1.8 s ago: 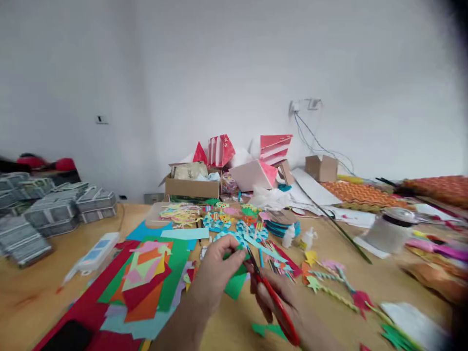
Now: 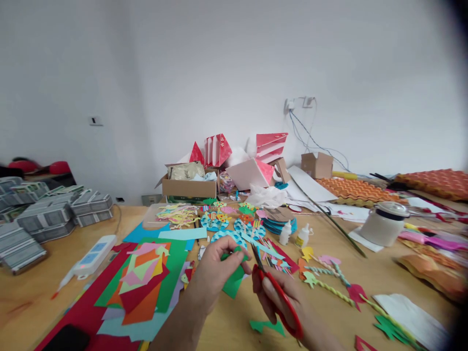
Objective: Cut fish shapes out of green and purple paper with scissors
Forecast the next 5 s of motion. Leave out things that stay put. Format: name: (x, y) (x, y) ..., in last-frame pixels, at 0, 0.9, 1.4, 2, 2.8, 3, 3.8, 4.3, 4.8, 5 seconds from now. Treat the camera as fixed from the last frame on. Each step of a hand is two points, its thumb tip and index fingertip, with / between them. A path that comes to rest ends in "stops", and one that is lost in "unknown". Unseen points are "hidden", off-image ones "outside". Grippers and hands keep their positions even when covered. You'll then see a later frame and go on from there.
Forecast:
red-handled scissors: (273, 291) (279, 250) (267, 256) (249, 284) (252, 290) (251, 290) (260, 287) (275, 296) stops
green paper fish: (235, 255) (238, 239) (223, 248) (219, 241) (225, 246) (225, 246) (225, 245) (230, 248) (231, 251) (231, 252)
left hand: (246, 251)/(245, 259) (246, 243)/(244, 244) (240, 246)/(239, 256) (237, 237)/(239, 244) (240, 241)/(241, 249) (240, 241)/(242, 249) (243, 242)/(243, 251) (249, 249)/(245, 259) (250, 252)/(248, 261) (250, 254)/(248, 262)
right hand: (259, 278)/(259, 299) (255, 243)/(262, 241) (242, 248)/(248, 246) (238, 268)/(238, 297) (241, 275)/(237, 299) (241, 275)/(242, 299) (245, 277)/(246, 301) (253, 289)/(271, 311) (255, 290)/(276, 311) (258, 292)/(278, 313)

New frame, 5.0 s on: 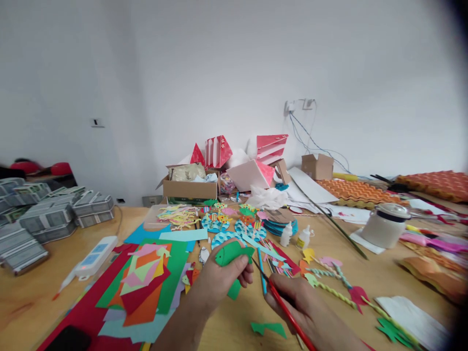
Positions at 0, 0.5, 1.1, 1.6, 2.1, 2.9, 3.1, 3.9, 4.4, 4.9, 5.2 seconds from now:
green paper fish: (233, 253) (233, 254) (233, 253) (233, 253) (233, 253) (238, 275) (242, 274) (246, 278) (246, 279) stops
right hand: (260, 294)/(280, 315) (258, 293)/(279, 315) (260, 295)/(281, 314) (258, 293)/(278, 310) (262, 291)/(281, 311) (266, 294)/(284, 314) (264, 290)/(282, 313) (266, 287)/(272, 313) (267, 289)/(271, 313) (262, 289)/(265, 310) (263, 289)/(267, 310)

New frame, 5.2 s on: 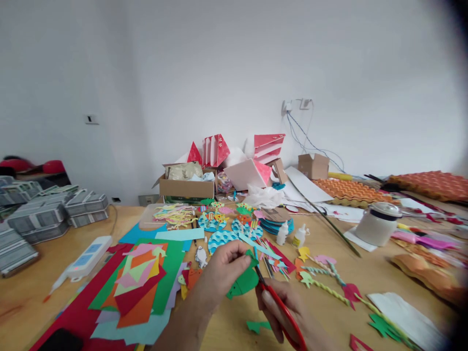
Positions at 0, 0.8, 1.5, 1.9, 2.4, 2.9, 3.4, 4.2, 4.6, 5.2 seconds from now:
red-handled scissors: (273, 299) (274, 305) (275, 306) (275, 307) (277, 311) (284, 324) (295, 337) (304, 340) stops
green paper fish: (244, 280) (247, 281) (249, 284) (249, 285) (249, 290) (245, 302) (244, 312) stops
left hand: (255, 256)/(247, 263) (257, 258)/(251, 265) (258, 261)/(249, 270) (259, 263)/(250, 272) (259, 269)/(252, 277) (259, 285)/(251, 290) (258, 299)/(256, 302) (263, 301)/(257, 301) stops
right hand: (258, 288)/(262, 309) (256, 287)/(261, 312) (258, 289)/(260, 311) (257, 291)/(261, 315) (260, 298)/(265, 322) (267, 313)/(279, 342) (270, 330)/outside (282, 329)/outside (280, 330)/outside (277, 324)/outside

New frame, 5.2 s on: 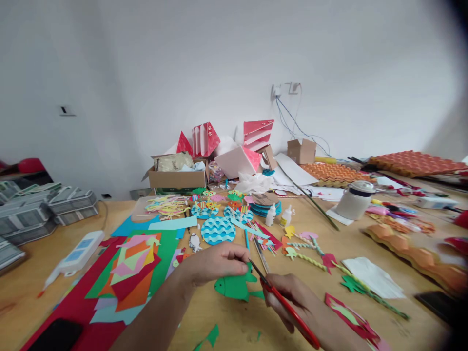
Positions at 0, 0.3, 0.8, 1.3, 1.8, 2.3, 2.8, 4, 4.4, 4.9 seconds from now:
red-handled scissors: (281, 298) (280, 298) (276, 291) (266, 281) (269, 283) (269, 282) (269, 284) (270, 286) (273, 287) (274, 289)
green paper fish: (234, 286) (233, 285) (235, 283) (243, 262) (244, 266) (244, 267) (246, 269) (247, 273) (247, 277) (247, 278)
left hand: (248, 272)/(242, 271) (247, 272)/(243, 272) (247, 267)/(245, 267) (247, 241)/(242, 249) (248, 245)/(241, 253) (247, 245)/(242, 253) (251, 246)/(245, 254) (253, 248)/(247, 259) (253, 250)/(248, 262) (256, 251)/(249, 263)
right hand: (260, 290)/(278, 313) (259, 289)/(277, 312) (258, 284)/(276, 305) (250, 271)/(259, 289) (253, 273)/(262, 293) (249, 275)/(262, 293) (248, 277)/(261, 294) (253, 278)/(262, 297) (252, 283)/(265, 298) (253, 280)/(267, 297)

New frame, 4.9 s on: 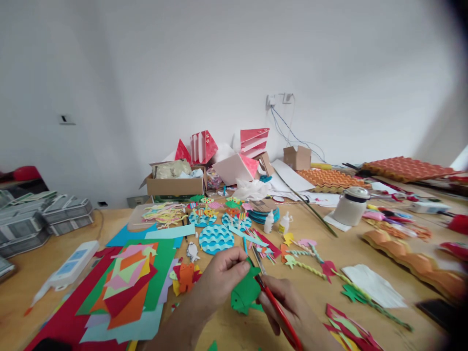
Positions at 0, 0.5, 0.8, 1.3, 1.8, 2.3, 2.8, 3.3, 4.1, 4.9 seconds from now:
red-handled scissors: (273, 300) (273, 301) (275, 302) (279, 313) (285, 313) (285, 315) (288, 315) (281, 281) (276, 274) (265, 294)
green paper fish: (245, 290) (245, 290) (241, 294) (233, 299) (233, 299) (232, 303) (233, 305) (236, 292) (223, 263) (194, 250)
left hand: (253, 261)/(247, 273) (253, 263)/(245, 274) (253, 268)/(243, 277) (248, 281)/(244, 286) (247, 282)/(242, 285) (249, 288)/(244, 290) (251, 291)/(240, 293) (247, 276)/(244, 280) (222, 261)/(218, 264) (198, 247)/(198, 243)
right hand: (251, 291)/(266, 309) (256, 293)/(268, 313) (257, 295)/(270, 318) (257, 307)/(281, 330) (265, 305)/(283, 329) (264, 309)/(284, 331) (269, 316)/(290, 333) (264, 281)/(267, 285) (255, 275)/(262, 275) (255, 295)/(256, 294)

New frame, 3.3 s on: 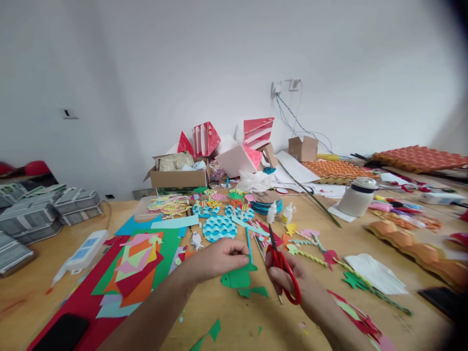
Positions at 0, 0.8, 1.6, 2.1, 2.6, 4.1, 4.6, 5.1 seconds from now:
red-handled scissors: (282, 267) (278, 261) (266, 280) (266, 281) (266, 277) (301, 263) (298, 264) (297, 266)
green paper fish: (238, 276) (226, 251) (198, 240) stops
green paper scrap: (254, 292) (254, 292) (254, 292) (254, 292) (254, 292) (254, 292) (254, 292) (261, 282)
green paper scrap: (210, 333) (210, 333) (210, 333) (210, 333) (210, 333) (261, 311) (261, 299) hidden
left hand: (248, 262)/(245, 265) (224, 248)/(221, 252) (201, 237)/(202, 232) (203, 237)/(203, 232) (211, 283)/(218, 282) (244, 300)/(249, 302) (245, 293)/(249, 285) (242, 287)/(246, 292)
right hand: (265, 266)/(268, 270) (256, 261)/(263, 262) (257, 280)/(258, 279) (258, 282)/(260, 281) (259, 279)/(259, 281) (289, 260)/(291, 263) stops

